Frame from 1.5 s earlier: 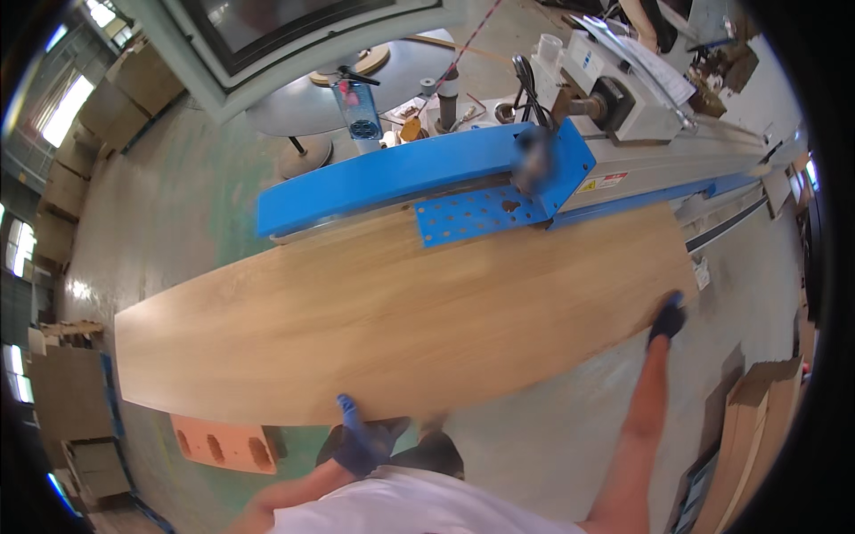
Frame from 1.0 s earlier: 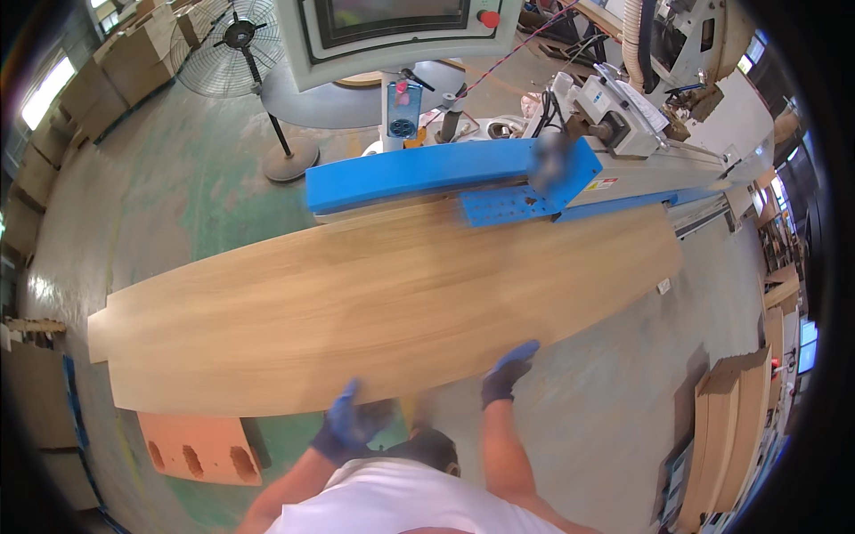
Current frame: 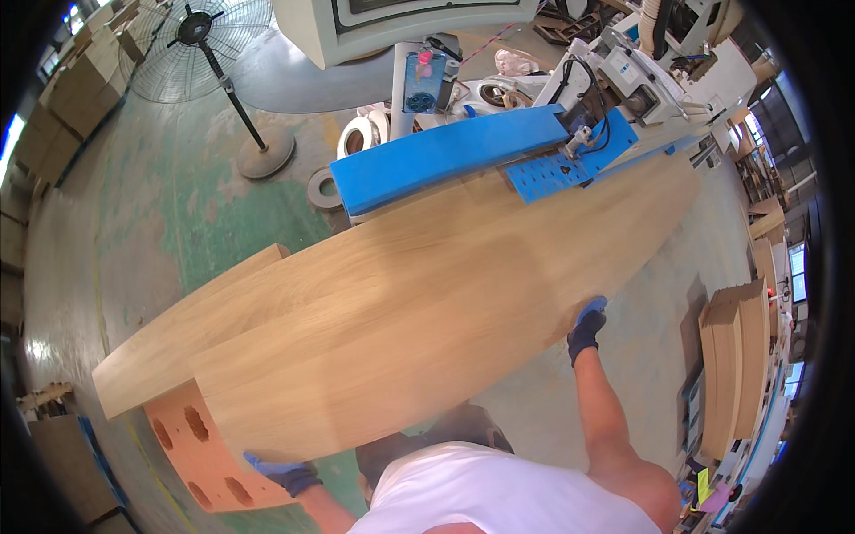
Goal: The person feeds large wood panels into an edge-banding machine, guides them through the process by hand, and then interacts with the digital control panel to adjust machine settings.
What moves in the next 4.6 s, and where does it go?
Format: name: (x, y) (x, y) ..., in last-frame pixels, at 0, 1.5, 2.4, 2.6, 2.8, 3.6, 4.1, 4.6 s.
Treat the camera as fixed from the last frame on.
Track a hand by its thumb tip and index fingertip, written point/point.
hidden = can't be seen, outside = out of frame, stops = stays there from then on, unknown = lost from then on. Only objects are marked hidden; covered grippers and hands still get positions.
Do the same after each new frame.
long light wood panel: (488, 287) (606, 219) (720, 151) stops
long light wood panel: (167, 340) (167, 340) (167, 340) (223, 313) (225, 323) (234, 374) (278, 376) (328, 334)
left hand: (252, 447)/(254, 431) (529, 325)/(543, 317) (281, 361)/(288, 374) (255, 338)/(267, 341) (256, 352)/(261, 348) (274, 445)/(277, 435) (242, 444)/(243, 434) (224, 442)/(234, 432)
right hand: (599, 296)/(588, 291) (603, 281)/(587, 276) (406, 339)/(418, 330) (310, 292)/(330, 281) (308, 310)/(320, 296) (353, 439)/(357, 428) (465, 384)/(465, 372) (561, 300)/(563, 306)

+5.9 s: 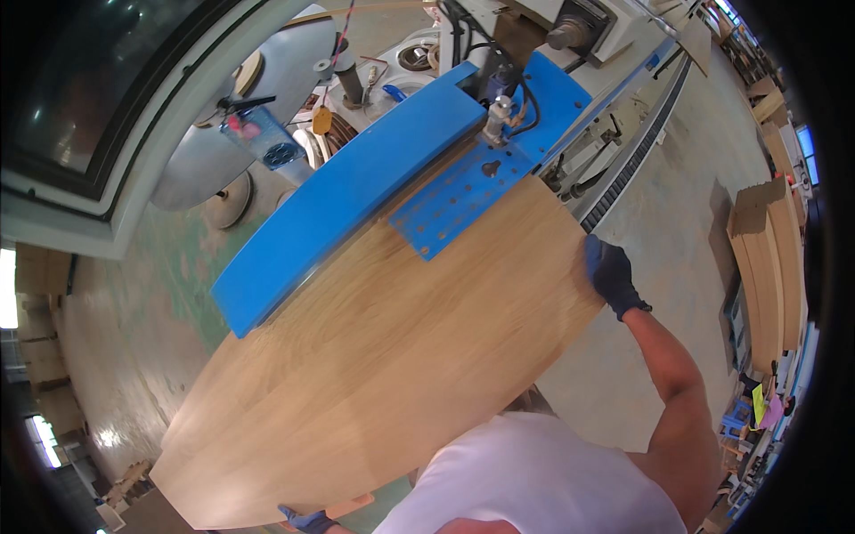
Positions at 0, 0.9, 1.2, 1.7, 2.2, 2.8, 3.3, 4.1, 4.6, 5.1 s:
long light wood panel: (381, 354) (616, 279) (615, 305) (565, 350) (436, 404) (477, 342) (523, 283) (583, 175) (656, 136) hidden
long light wood panel: (218, 438) (218, 438) (218, 438) (218, 438) (218, 438) (218, 438) (218, 438) (218, 438) (218, 438) (242, 377)
left hand: (283, 504)/(283, 503) (385, 390)/(407, 371) (444, 409)/(477, 389) (400, 440)/(438, 428) (300, 485)/(303, 467) (312, 485)/(314, 461) (378, 450)/(391, 417) (555, 319)/(569, 315) (353, 402)/(359, 405) (281, 381)/(296, 379)
right hand: (591, 239)/(592, 251) (666, 142)/(670, 147) (638, 194)/(646, 208) (588, 261)/(596, 264) (602, 241)/(599, 250) (630, 205)/(628, 210) (630, 220)/(625, 219) (602, 234)/(604, 229) (639, 229)/(630, 225) (322, 337)/(333, 320)

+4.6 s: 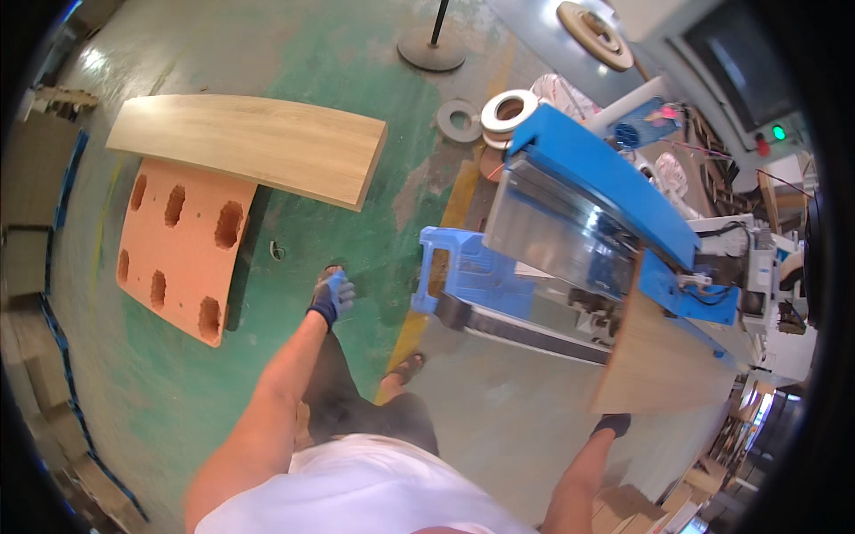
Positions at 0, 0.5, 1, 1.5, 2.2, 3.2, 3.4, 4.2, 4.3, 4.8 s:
long light wood panel: (675, 367) hidden hidden hidden (730, 364) (730, 364) (730, 364) (730, 364) (730, 364) hidden
long light wood panel: (240, 138) (268, 139) (267, 139) (233, 163) (133, 290) (389, 202) (395, 220) (504, 267) (512, 272) (569, 290)
left hand: (335, 273)/(338, 281) (277, 183)/(284, 196) (267, 207)/(274, 207) (234, 266)/(243, 261) (245, 315)/(260, 299) (179, 244)/(193, 243) (173, 257)/(188, 255) (164, 271)/(174, 266) (166, 273)/(176, 267) (219, 297)/(227, 288)
right hand: (615, 397)/(612, 390) (363, 201)/(384, 202) (342, 220)/(355, 219) (311, 314)/(315, 310) (400, 407)/(403, 380) (564, 370)/(554, 376) (573, 373)/(565, 374) (594, 368)/(583, 372) (597, 369)/(585, 374) (623, 373)/(610, 379)

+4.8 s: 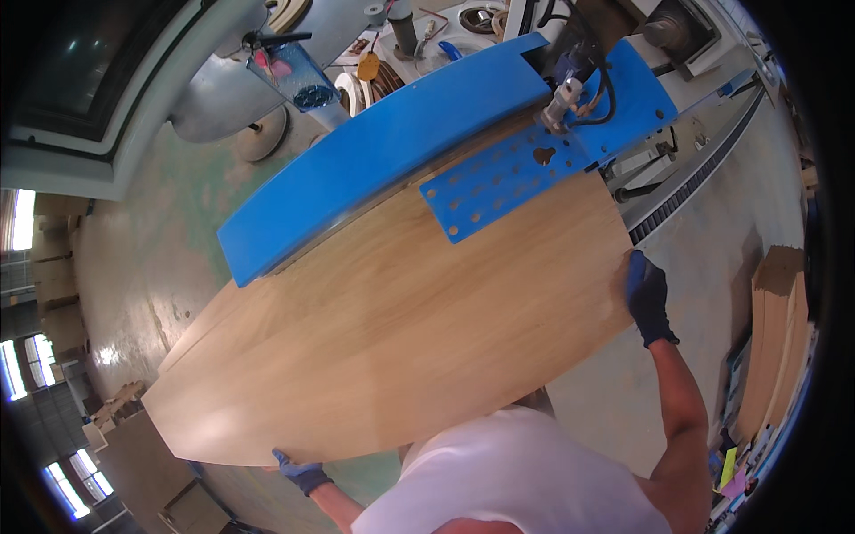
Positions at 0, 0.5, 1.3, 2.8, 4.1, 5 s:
long light wood panel: (387, 327) (425, 315) (417, 274) (438, 281) (607, 157) hidden
long light wood panel: (194, 327) (194, 327) (194, 327) (194, 327) (194, 327) (247, 316)
left hand: (271, 449)/(277, 437) (329, 435)/(338, 414) (523, 353)/(553, 348) (314, 433)/(318, 416) (462, 368)/(476, 358) (288, 318)/(298, 317)
right hand: (637, 255)/(632, 266) (685, 204)/(684, 207) (681, 236)/(679, 228) (614, 294)/(603, 278) (639, 235)/(624, 230) (321, 281)/(329, 264)

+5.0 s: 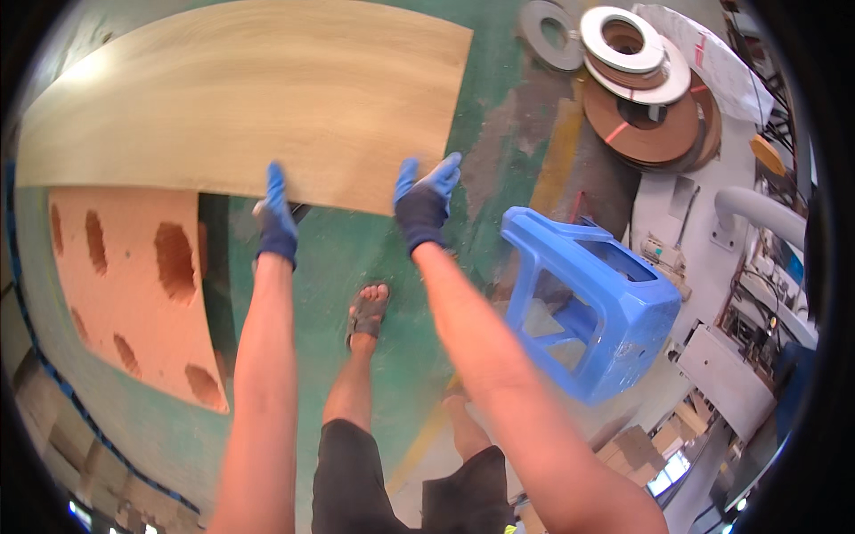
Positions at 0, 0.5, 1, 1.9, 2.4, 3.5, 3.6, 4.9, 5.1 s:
long light wood panel: (234, 107) (183, 162) (203, 517) outside (657, 520) (670, 440) (674, 443) hidden (696, 531)
left hand: (280, 165)/(291, 171) (262, 252)/(276, 236) (221, 457)/(236, 428) (148, 422)/(164, 393) (121, 493)/(132, 460) outside outside outside unknown
right hand: (424, 164)/(468, 156) (386, 279)/(386, 262) outside/(409, 501) (684, 506)/(678, 499) (691, 464)/(679, 461) (708, 431)/(696, 435) (709, 430)/(697, 434) (657, 461)/(651, 442) (663, 461)/(656, 442)

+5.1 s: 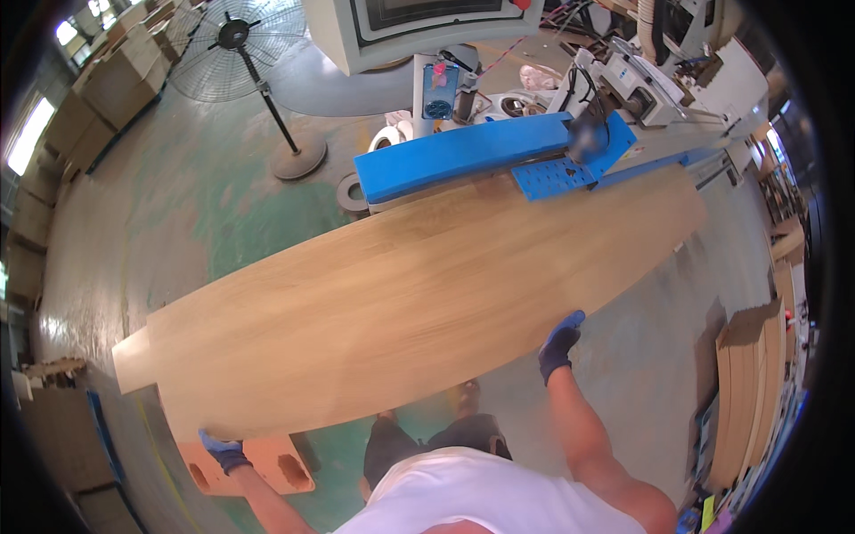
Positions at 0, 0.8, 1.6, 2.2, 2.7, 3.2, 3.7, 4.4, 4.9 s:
long light wood panel: (414, 300) (484, 280) (571, 245) (614, 231) (644, 221) hidden hidden hidden (699, 207)
long light wood panel: (132, 360) (132, 360) (132, 360) (132, 360) (132, 360) (132, 360) (251, 318) (266, 366) (317, 350)
left hand: (201, 424)/(209, 410) (284, 412)/(291, 392) (417, 375)/(441, 358) (557, 315)/(574, 324) (411, 353)/(417, 357) (284, 336)/(295, 344) (290, 355)/(295, 351) (289, 427)/(295, 418) (267, 413)/(275, 402)
right hand: (580, 313)/(568, 310) (599, 305)/(589, 301) (584, 310)/(580, 308) (617, 280)/(607, 285) (661, 266)/(663, 260) (362, 321)/(377, 314) (338, 324)/(350, 311) (361, 421)/(364, 416) (468, 374)/(466, 371)

